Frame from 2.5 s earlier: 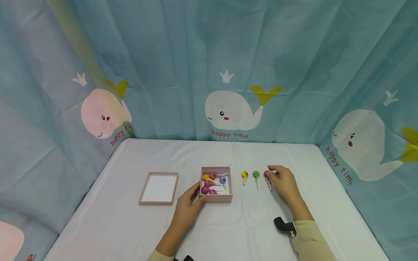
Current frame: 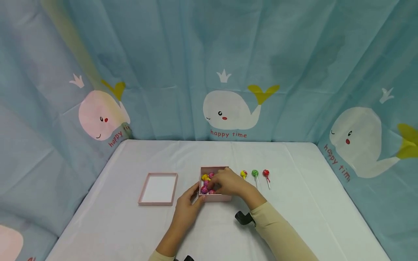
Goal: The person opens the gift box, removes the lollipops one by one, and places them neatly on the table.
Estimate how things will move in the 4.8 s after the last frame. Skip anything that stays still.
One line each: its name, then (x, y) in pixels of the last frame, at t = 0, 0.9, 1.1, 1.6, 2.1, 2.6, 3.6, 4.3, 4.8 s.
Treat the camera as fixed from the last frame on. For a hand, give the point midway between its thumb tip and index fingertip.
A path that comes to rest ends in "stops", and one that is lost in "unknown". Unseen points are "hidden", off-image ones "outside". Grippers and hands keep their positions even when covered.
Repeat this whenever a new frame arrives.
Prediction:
pink lollipop: (211, 192) (211, 190) (211, 187) (217, 177) (240, 174) (261, 164) (281, 165) (278, 172) (277, 173)
right hand: (207, 193) (206, 192) (207, 189) (212, 180) (235, 176) (258, 165) (279, 165) (276, 170) (275, 171)

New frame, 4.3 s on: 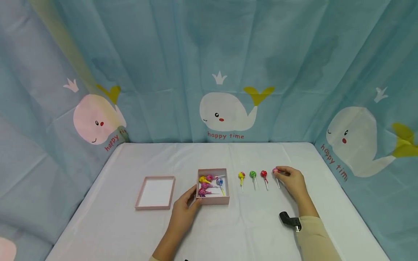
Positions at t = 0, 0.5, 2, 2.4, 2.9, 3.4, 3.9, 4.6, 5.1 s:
right hand: (273, 171) (273, 171) (250, 162) (233, 166) (217, 175) (205, 188) (200, 197) (197, 194) (196, 195)

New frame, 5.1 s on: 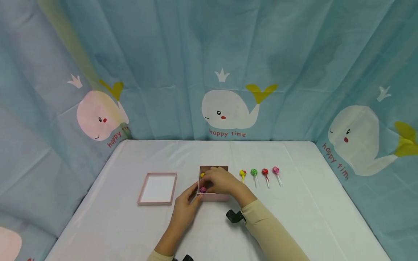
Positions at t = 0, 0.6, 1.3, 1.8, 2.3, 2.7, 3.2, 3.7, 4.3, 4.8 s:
pink lollipop: (203, 189) (204, 189) (204, 185) (211, 173) (233, 175) (243, 171) (268, 160) (285, 156) (293, 160) (291, 169)
right hand: (198, 192) (198, 190) (198, 188) (206, 175) (227, 176) (239, 173) (264, 161) (282, 155) (291, 159) (288, 168)

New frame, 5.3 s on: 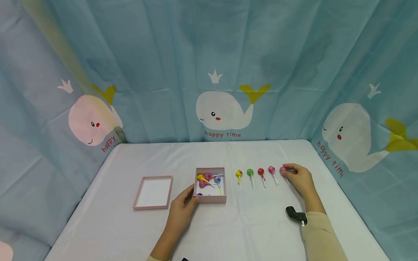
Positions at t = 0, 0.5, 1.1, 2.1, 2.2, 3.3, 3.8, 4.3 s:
right hand: (281, 168) (281, 169) (281, 165) (231, 167) (228, 169) (197, 183) (197, 185) (197, 189)

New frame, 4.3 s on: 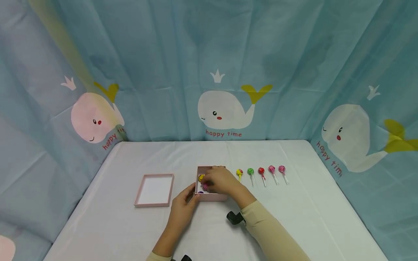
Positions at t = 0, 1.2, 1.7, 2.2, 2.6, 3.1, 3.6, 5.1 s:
pink lollipop: (205, 186) (232, 169) (242, 183) (244, 188) (244, 193) (244, 194) (243, 194) hidden
right hand: (199, 187) (228, 170) (237, 185) (239, 190) (239, 195) (239, 196) (240, 196) (198, 192)

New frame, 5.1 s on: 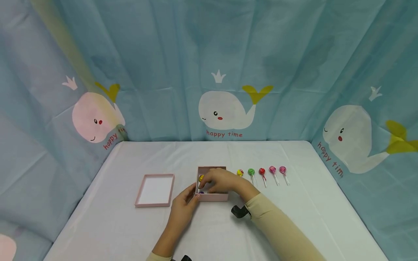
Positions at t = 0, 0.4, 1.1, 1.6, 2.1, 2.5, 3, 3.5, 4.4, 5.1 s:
purple lollipop: (201, 192) (201, 192) (200, 190) (206, 179) (220, 173) (240, 177) (253, 182) (258, 188) (257, 192) (257, 192)
right hand: (199, 193) (197, 195) (193, 194) (200, 182) (214, 174) (235, 179) (249, 184) (254, 190) (252, 193) (256, 191)

